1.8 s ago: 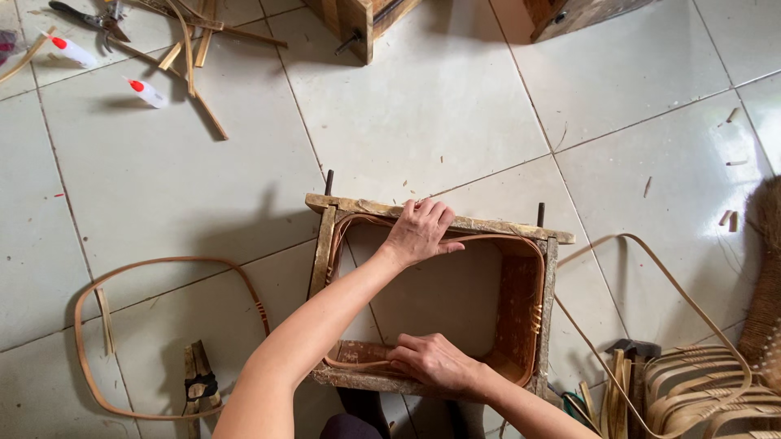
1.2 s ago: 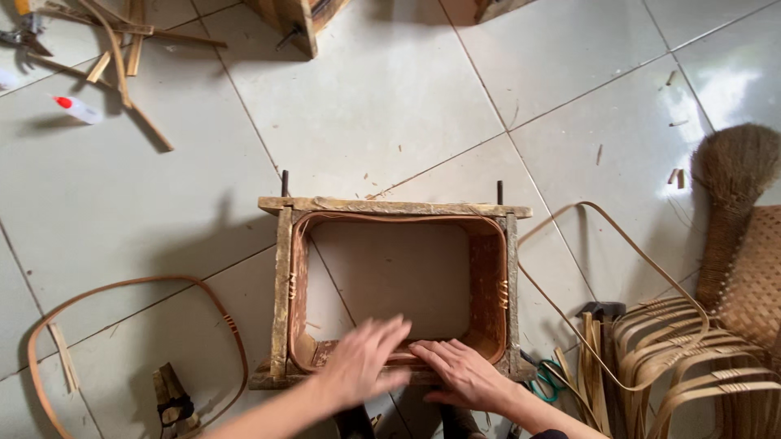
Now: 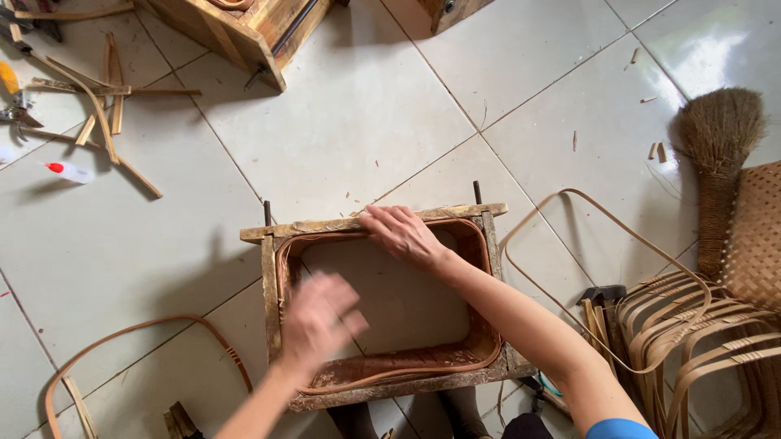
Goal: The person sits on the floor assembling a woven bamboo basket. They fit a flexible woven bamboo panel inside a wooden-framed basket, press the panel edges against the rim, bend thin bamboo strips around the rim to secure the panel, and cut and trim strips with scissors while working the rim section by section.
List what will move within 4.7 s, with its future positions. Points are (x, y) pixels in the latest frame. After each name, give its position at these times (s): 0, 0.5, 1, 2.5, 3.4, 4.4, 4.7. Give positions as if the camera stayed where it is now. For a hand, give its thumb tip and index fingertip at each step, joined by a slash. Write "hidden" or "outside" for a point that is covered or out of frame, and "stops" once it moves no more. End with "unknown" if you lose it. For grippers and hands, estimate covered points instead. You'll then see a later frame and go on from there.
rectangular wooden mold frame: (383, 305) (394, 310) (413, 313) (394, 281) (362, 366) stops
bamboo rim hoop: (387, 306) (397, 310) (416, 313) (398, 287) (360, 377) stops
bamboo rim hoop: (149, 396) (149, 396) (149, 396) (149, 396) (151, 437) (389, 314) (392, 320)
left hand: (365, 321)/(350, 300) (290, 251)/(288, 240) (301, 253)/(300, 242) (253, 315)/(248, 298) outside (354, 437)/(345, 423) outside/(305, 431)
right hand: (376, 235)/(366, 215) (380, 243)/(386, 239) (391, 245)/(396, 242) (521, 257)/(521, 234) (524, 277)/(526, 268) (450, 436)/(428, 411) outside/(418, 437)

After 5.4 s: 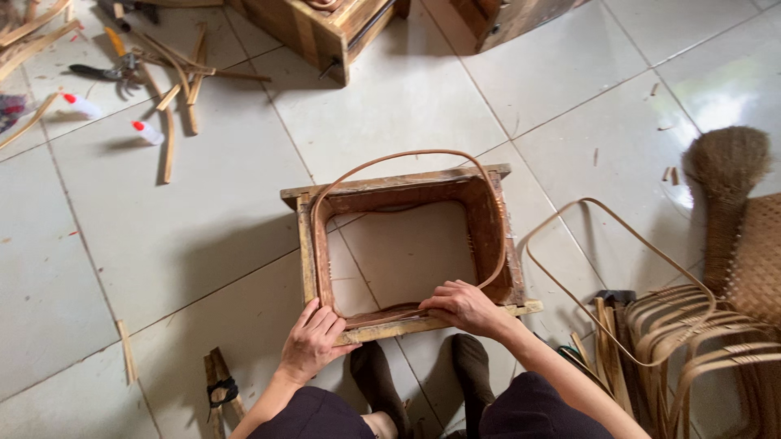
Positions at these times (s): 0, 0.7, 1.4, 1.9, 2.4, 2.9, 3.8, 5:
bamboo rim hoop: (410, 240) (400, 263) (391, 300) (403, 287) (406, 272) (411, 281) (406, 282) (409, 303)
left hand: (357, 346)/(340, 324) (351, 356)/(335, 334) (349, 388)/(328, 366) (353, 382)/(334, 360) (357, 371)/(337, 348) (316, 258)/(301, 261) (410, 226)/(407, 220) (357, 391)/(340, 364)
right hand: (430, 315)/(422, 308) (502, 299)/(503, 267) (503, 357)/(511, 351) (555, 340)/(561, 335) (420, 206)/(405, 190) (427, 234)/(412, 222) (496, 227)/(488, 192) (523, 364)/(508, 339)

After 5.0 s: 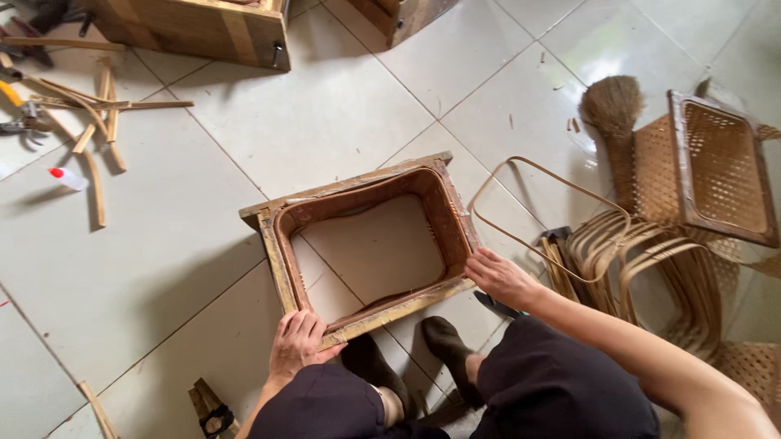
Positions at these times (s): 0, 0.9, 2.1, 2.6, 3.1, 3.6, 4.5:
bamboo rim hoop: (371, 249) (388, 227) stops
woven bamboo panel loop: hidden outside outside (115, 221) (383, 225) (385, 207) (384, 209)
left hand: (342, 344)/(321, 324) (266, 357)/(229, 352) outside (223, 324)/(228, 304) (362, 267)/(372, 254) (351, 211)/(351, 186) (348, 211)/(347, 194)
right hand: (480, 281)/(463, 265) (376, 214)/(354, 187) (388, 253)/(382, 250) (465, 167)/(454, 159) (395, 184)/(381, 176) (398, 208)/(396, 196) (405, 212)/(394, 197)

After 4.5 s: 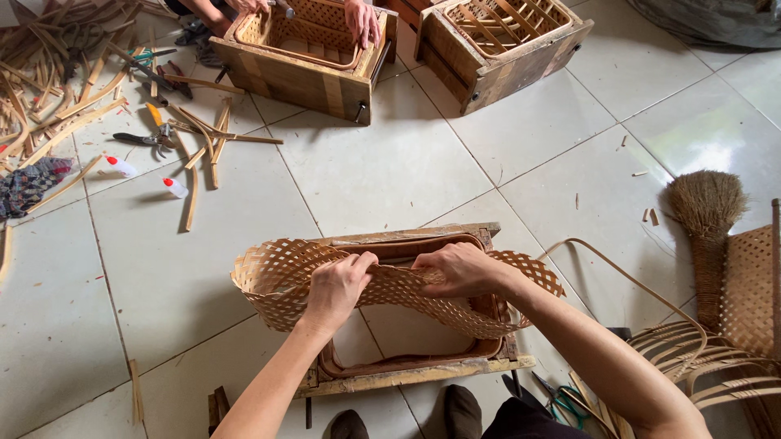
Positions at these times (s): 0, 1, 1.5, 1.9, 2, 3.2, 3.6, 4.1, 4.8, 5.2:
woven bamboo panel loop: (394, 288) (409, 296) (424, 294) (419, 305) (415, 305) (414, 300) (407, 302) (403, 309) (408, 307) (409, 311)
left hand: (369, 277)/(371, 261) (277, 321)/(277, 292) (333, 323)/(319, 294) (336, 301)/(324, 285) (335, 303)/(323, 291) (384, 311)/(388, 304) (389, 314)/(390, 307) (407, 319)/(404, 287) (339, 274)/(326, 236) (323, 264)/(325, 239)
right hand: (421, 291)/(415, 272) (441, 299)/(428, 288) (449, 299)/(436, 294) (428, 312)/(426, 312) (421, 311)/(421, 311) (410, 315)/(403, 299) (497, 324)/(504, 293) (485, 320)/(486, 295) (403, 301)/(406, 270) (396, 294)/(394, 286)

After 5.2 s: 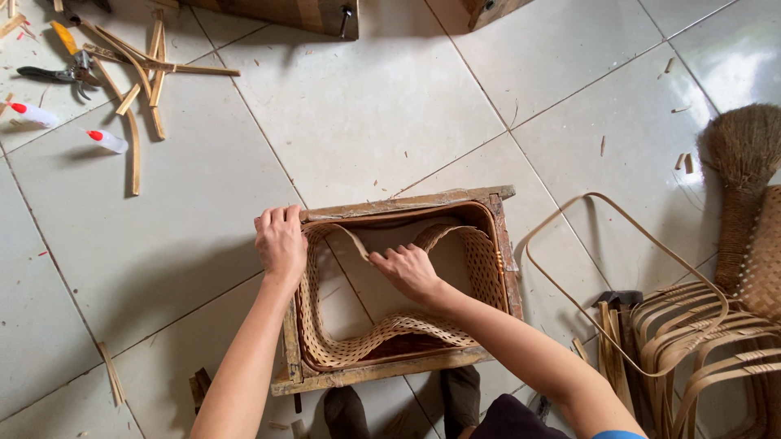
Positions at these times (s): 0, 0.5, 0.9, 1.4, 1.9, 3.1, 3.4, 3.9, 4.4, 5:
left hand: (298, 233)/(297, 206) (311, 356)/(315, 350) (306, 353)/(307, 356) (313, 347)/(304, 355) (396, 341)/(407, 320) (386, 276)/(379, 275) (378, 288)/(370, 287) (386, 277)/(379, 275) (397, 245)/(391, 248) (399, 244)/(396, 230)
right hand: (385, 264)/(383, 255) (399, 337)/(384, 319) (422, 315)/(399, 310) (409, 314)/(389, 316) (434, 337)/(421, 298) (479, 231)/(483, 230) (470, 234)/(474, 232) (482, 229)/(483, 226) (496, 219)/(494, 220) (470, 225)/(473, 220)

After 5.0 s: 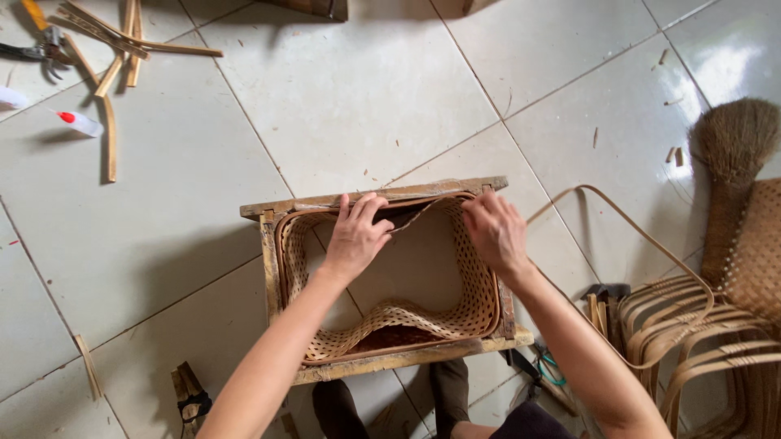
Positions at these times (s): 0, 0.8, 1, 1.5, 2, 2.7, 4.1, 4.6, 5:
left hand: (388, 235)/(385, 221) (397, 378)/(399, 331) (390, 376)/(402, 338) (395, 353)/(387, 334) (388, 336)/(389, 335) (402, 231)/(394, 174) (388, 217)/(385, 208) (392, 240)/(389, 237) (382, 262)/(381, 261)
right hand: (461, 216)/(464, 211) (382, 331)/(370, 322) (382, 346)/(369, 335) (414, 348)/(407, 335) (486, 369)/(474, 319) (359, 391)/(332, 334) (472, 210)/(477, 192) (472, 212)/(474, 202) (461, 223)/(463, 219)

